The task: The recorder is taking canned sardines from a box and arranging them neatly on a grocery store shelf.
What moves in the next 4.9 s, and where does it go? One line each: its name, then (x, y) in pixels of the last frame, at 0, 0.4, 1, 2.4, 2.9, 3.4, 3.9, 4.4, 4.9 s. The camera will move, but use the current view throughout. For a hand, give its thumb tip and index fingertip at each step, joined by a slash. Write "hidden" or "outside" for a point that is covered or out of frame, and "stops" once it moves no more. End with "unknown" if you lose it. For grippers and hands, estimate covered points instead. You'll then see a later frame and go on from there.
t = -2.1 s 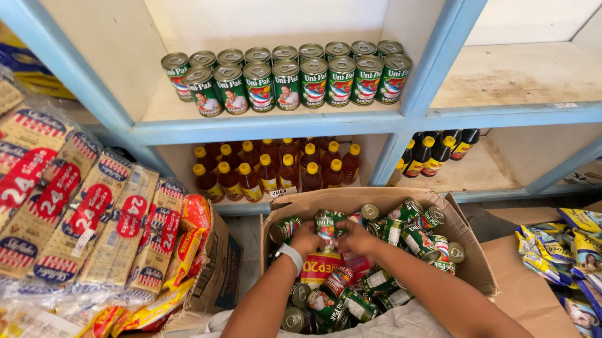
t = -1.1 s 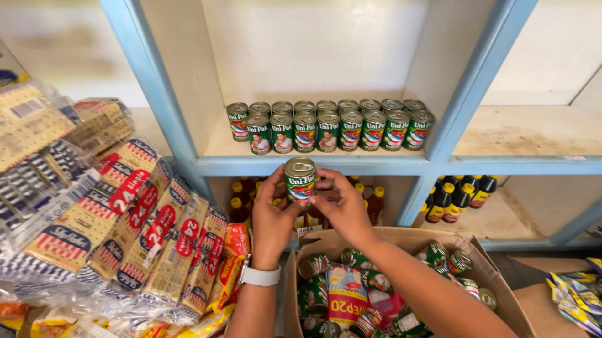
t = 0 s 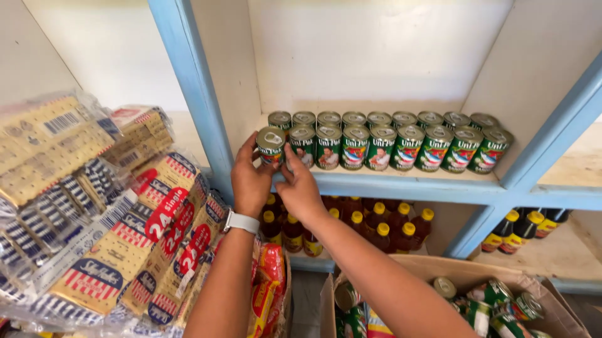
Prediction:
left hand: (274, 163)/(255, 133) (279, 163)/(258, 134) (280, 161)/(260, 135) (289, 167)/(261, 139) (325, 214)/(290, 190) outside outside outside/(398, 337) outside/(397, 314)
right hand: (278, 186)/(286, 143) (280, 183)/(288, 144) (280, 184)/(283, 154) (418, 252)/(405, 228) (445, 282)/(434, 264) outside outside outside/(421, 330) (421, 329)/(417, 325)

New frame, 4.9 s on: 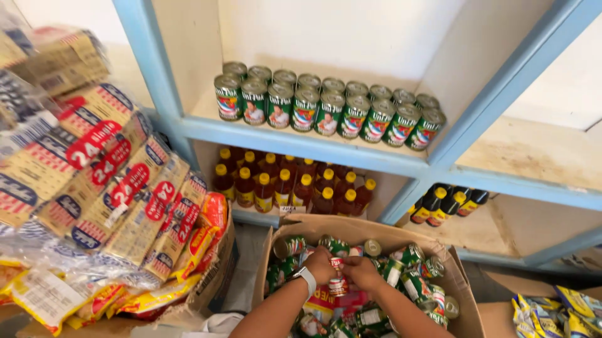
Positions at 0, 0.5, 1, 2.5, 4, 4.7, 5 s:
red Uni-Pak sardine can: (337, 277) (277, 154) (204, 99) hidden (208, 72) stops
left hand: (340, 274)/(323, 252) (276, 164)/(274, 128) (205, 97)/(189, 67) (193, 69)/(191, 51) (249, 134)/(242, 105) (320, 327)/(330, 307) (319, 324)/(347, 317)
right hand: (340, 265)/(339, 262) (285, 157)/(287, 141) (207, 107)/(211, 83) (208, 140)/(192, 102) (321, 191)/(309, 168) (427, 310)/(426, 306) (415, 330)/(425, 328)

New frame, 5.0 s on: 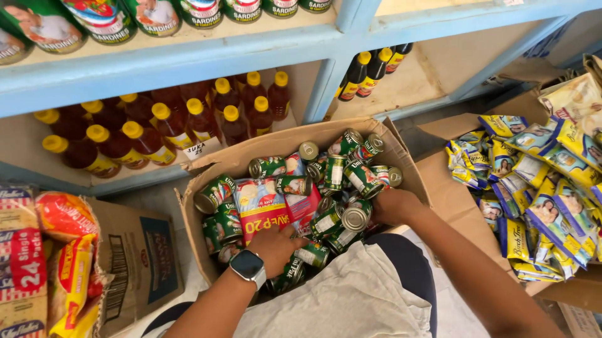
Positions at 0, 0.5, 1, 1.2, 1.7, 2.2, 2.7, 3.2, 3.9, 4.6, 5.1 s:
red Uni-Pak sardine can: (370, 211) (356, 207) (315, 223) (303, 221) (302, 217) (289, 194) (242, 169) (91, 125) outside outside outside
left hand: (279, 261)/(304, 241) (283, 259)/(303, 237) (308, 235)/(306, 206) (306, 238)/(297, 210) (305, 230)/(299, 225) (292, 198)/(291, 194) (245, 179)/(234, 165) (105, 147)/(59, 112) outside outside outside
right hand: (371, 219)/(378, 212) (356, 226)/(357, 194) (329, 237)/(312, 212) (319, 235)/(299, 207) (315, 213)/(315, 216) (303, 200)/(299, 193) (257, 181)/(250, 157) (118, 151)/(111, 120) outside outside outside

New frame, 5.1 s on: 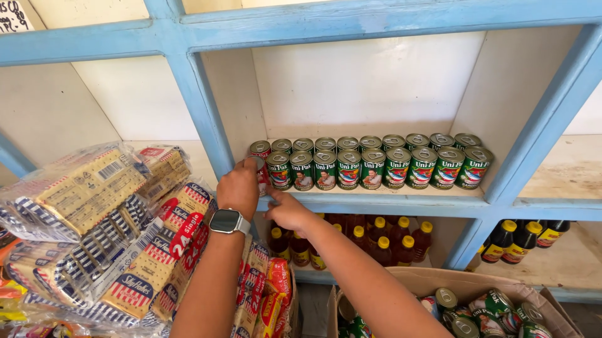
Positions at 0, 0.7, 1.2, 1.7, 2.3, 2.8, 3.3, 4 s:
left hand: (254, 178)/(250, 170) (253, 179)/(251, 171) (253, 175)/(251, 164) (254, 180)/(252, 163) (294, 206)/(278, 185) outside outside outside
right hand: (264, 216)/(265, 186) (261, 222)/(262, 191) (270, 229)/(263, 196) (269, 230)/(264, 197) (405, 287)/(391, 264) outside/(438, 330) outside outside

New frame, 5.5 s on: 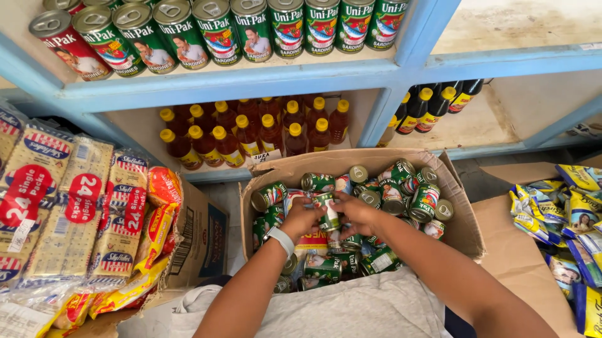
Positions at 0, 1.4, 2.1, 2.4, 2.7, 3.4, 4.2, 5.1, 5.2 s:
green Uni-Pak sardine can: (325, 211) (346, 133) outside outside outside outside outside outside outside
left hand: (325, 209)/(312, 202) (341, 142)/(329, 104) (355, 1)/outside outside outside outside outside outside outside
right hand: (331, 207)/(331, 196) (356, 138)/(353, 115) (367, 36)/outside (355, 12)/outside (354, 7)/outside (359, 11)/outside (345, 43)/outside stops

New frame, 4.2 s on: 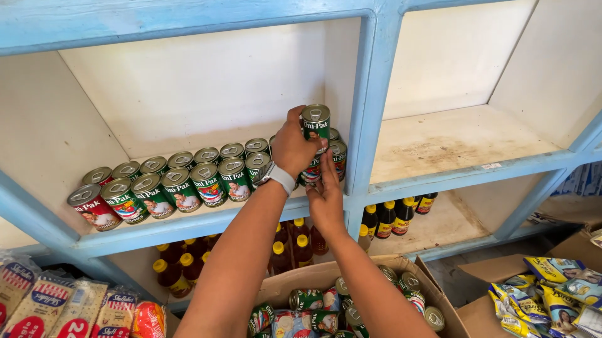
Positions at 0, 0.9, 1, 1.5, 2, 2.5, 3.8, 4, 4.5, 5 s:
green Uni-Pak sardine can: (316, 126) (327, 115) (328, 114) (327, 113) (330, 133) stops
green Uni-Pak sardine can: hidden hidden hidden hidden hidden hidden outside (326, 330) (313, 304) (307, 248)
left hand: (326, 143)/(303, 108) (333, 129)/(311, 98) (333, 128)/(310, 99) (334, 127)/(309, 98) (327, 217)/(323, 197) outside/(315, 337) outside outside/(315, 323) (314, 321)/(302, 298) (308, 269)/(295, 244)
right hand: (310, 189)/(324, 151) (310, 188)/(327, 148) (310, 189)/(327, 149) (312, 187)/(326, 151) (317, 187)/(327, 163) (329, 311)/(318, 290) outside/(314, 330) outside/(318, 312) (322, 311)/(323, 293) (318, 261)/(324, 238)

